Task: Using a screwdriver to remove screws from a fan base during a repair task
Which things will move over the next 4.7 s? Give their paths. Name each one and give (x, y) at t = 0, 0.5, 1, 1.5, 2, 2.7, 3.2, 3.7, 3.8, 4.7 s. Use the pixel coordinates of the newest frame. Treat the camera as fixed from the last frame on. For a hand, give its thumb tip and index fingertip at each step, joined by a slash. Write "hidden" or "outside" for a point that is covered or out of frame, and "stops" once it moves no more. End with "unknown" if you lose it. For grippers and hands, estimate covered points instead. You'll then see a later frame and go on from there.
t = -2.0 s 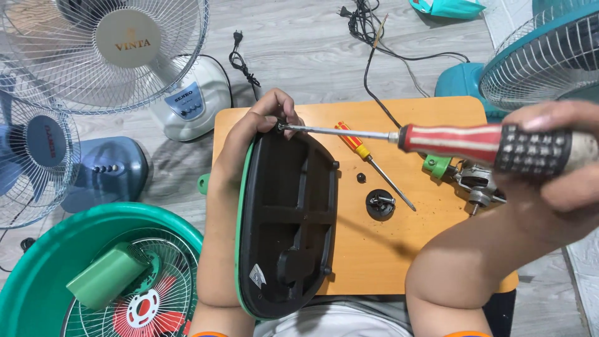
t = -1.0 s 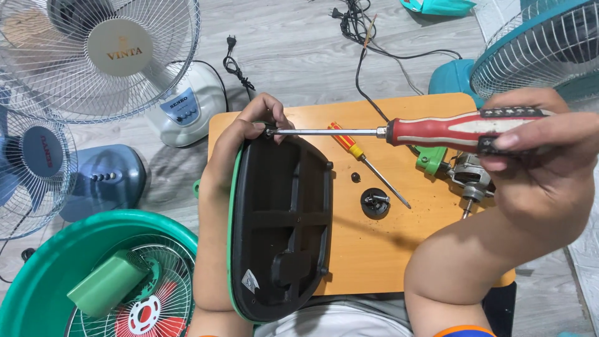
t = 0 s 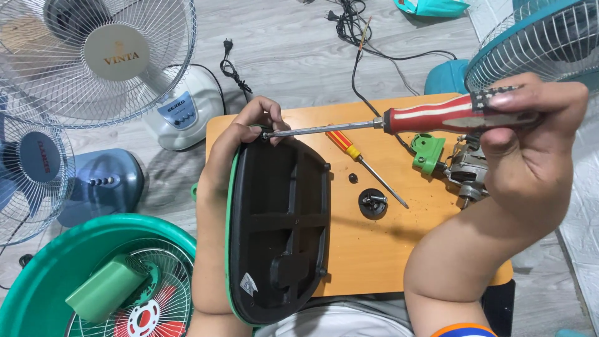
flag-pattern screwdriver: (426, 118) (423, 109) (426, 120) (428, 128) (430, 117) (431, 127) (430, 121) (430, 125) (430, 130) (469, 88)
black and green fan base: (277, 227) (277, 226) (277, 227) (277, 227) (277, 228) (279, 230) (278, 231) (277, 232) (277, 232) (289, 241)
small metal screw: (266, 135) (265, 136) (266, 134) (266, 135) (270, 137) (270, 137) (271, 138) (270, 140) (269, 140) (297, 149)
left hand: (260, 135)/(273, 122) (258, 135)/(274, 121) (260, 136)/(274, 121) (259, 136)/(274, 122) (263, 136)/(280, 122) (261, 140)/(284, 119) (264, 137)/(273, 134) (262, 139)/(267, 140) (262, 139)/(267, 140) (290, 150)/(297, 148)
right hand: (498, 136)/(514, 102) (531, 93)/(492, 74) (499, 134)/(510, 108) (489, 134)/(495, 160) (525, 106)/(498, 77) (484, 146)/(520, 145) (539, 102)/(504, 91) (509, 133)/(519, 109) (505, 146)/(518, 124) (398, 89)/(478, 49)

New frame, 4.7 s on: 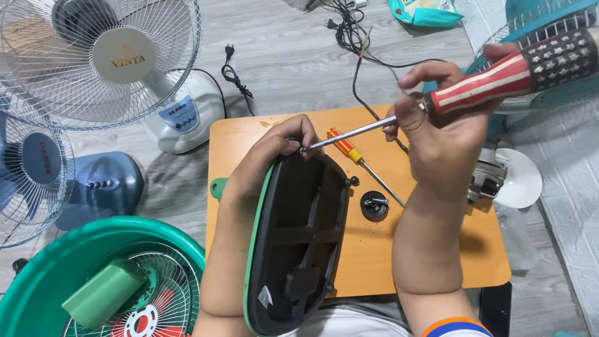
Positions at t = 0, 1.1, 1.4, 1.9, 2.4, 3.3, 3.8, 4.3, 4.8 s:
flag-pattern screwdriver: (468, 92) (463, 115) (455, 130) (452, 130) (451, 138) (456, 145) (453, 144) (450, 148) (451, 139)
left hand: (296, 150)/(303, 149) (297, 152)/(294, 162) (295, 141)/(294, 150) (290, 137)/(295, 147) stops
right hand: (401, 92)/(476, 55) (512, 102)/(584, 67) (558, 97)/(555, 100) (547, 137)/(547, 124) (578, 143)/(519, 115) (552, 188)/(556, 124) (562, 149)/(534, 123) (541, 177)/(541, 136) (560, 127)/(523, 117)

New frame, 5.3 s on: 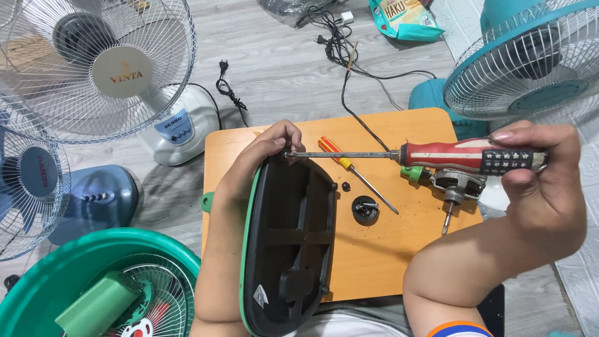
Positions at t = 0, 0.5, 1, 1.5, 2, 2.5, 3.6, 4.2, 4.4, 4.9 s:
flag-pattern screwdriver: (437, 155) (432, 140) (434, 145) (434, 138) (433, 143) (435, 145) (433, 152) (434, 139) (434, 143) (429, 144)
left hand: (285, 143)/(295, 149) (285, 143)/(295, 147) (284, 147)/(297, 147) (283, 153)/(296, 152) (281, 154)/(286, 159) (281, 155)/(283, 160) stops
right hand: (521, 182)/(514, 140) (518, 125)/(490, 117) (508, 154)/(507, 123) (512, 143)/(499, 109) (513, 145)/(509, 120) (503, 167)/(519, 119) (500, 171)/(505, 139) (522, 126)/(495, 114) (513, 132)/(501, 115) (499, 163)/(506, 125)

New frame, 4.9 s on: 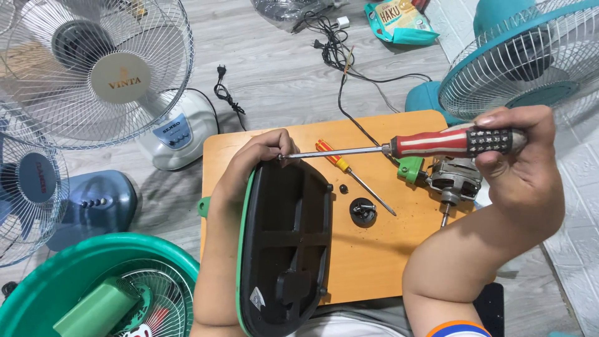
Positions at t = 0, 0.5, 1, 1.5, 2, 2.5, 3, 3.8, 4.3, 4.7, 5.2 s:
flag-pattern screwdriver: (423, 144) (419, 133) (425, 142) (426, 137) (426, 133) (427, 147) (432, 152) (425, 159) (424, 145) (432, 146) (430, 162)
right hand: (491, 161)/(497, 124) (480, 108)/(472, 107) (490, 152)/(499, 119) (483, 146)/(510, 110) (516, 105)/(479, 101) (497, 151)/(496, 124) (504, 172)/(514, 129) (486, 182)/(491, 157) (513, 144)/(494, 116) (559, 128)/(507, 114) (505, 178)/(510, 150)

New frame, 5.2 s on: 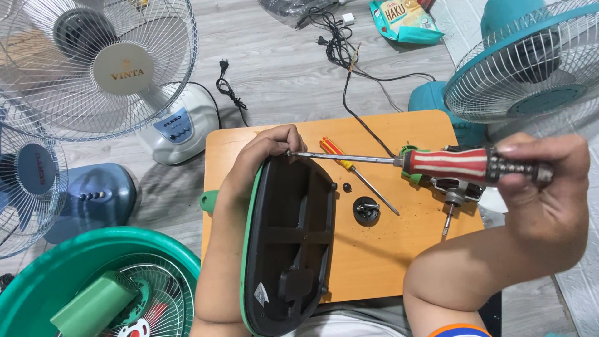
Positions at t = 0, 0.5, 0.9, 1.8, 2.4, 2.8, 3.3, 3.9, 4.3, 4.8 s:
flag-pattern screwdriver: (437, 163) (441, 159) (437, 153) (441, 145) (443, 159) (444, 160) (440, 160) (444, 143) (439, 147) (445, 162)
right hand: (514, 181)/(519, 152) (513, 193)/(523, 140) (515, 147)/(502, 133) (564, 142)/(521, 119) (505, 188)/(529, 179) (561, 197)/(541, 130) (500, 181)/(515, 176) (501, 139)/(550, 118) (519, 134)/(507, 118) (508, 197)/(535, 150)

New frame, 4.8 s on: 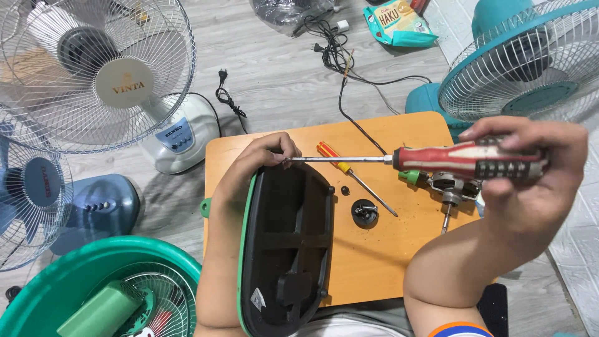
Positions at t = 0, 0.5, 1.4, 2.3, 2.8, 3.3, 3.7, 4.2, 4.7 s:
flag-pattern screwdriver: (432, 159) (431, 181) (432, 166) (434, 166) (438, 156) (443, 144) (467, 163) (345, 187) hidden
left hand: (281, 160)/(279, 166) (280, 159)/(280, 165) (279, 163)/(279, 167) (283, 161)/(284, 162) (285, 158)/(284, 161) (287, 153)/(283, 162) (286, 152)/(281, 162) (283, 152)/(282, 161) (287, 151)/(290, 151)
right hand: (493, 191)/(519, 145) (468, 213)/(522, 181) (476, 191)/(506, 166) (474, 190)/(520, 181) (487, 167)/(529, 163) (504, 147)/(550, 133) (522, 137)/(570, 135) (309, 180)/(310, 151) (287, 163)/(287, 148)

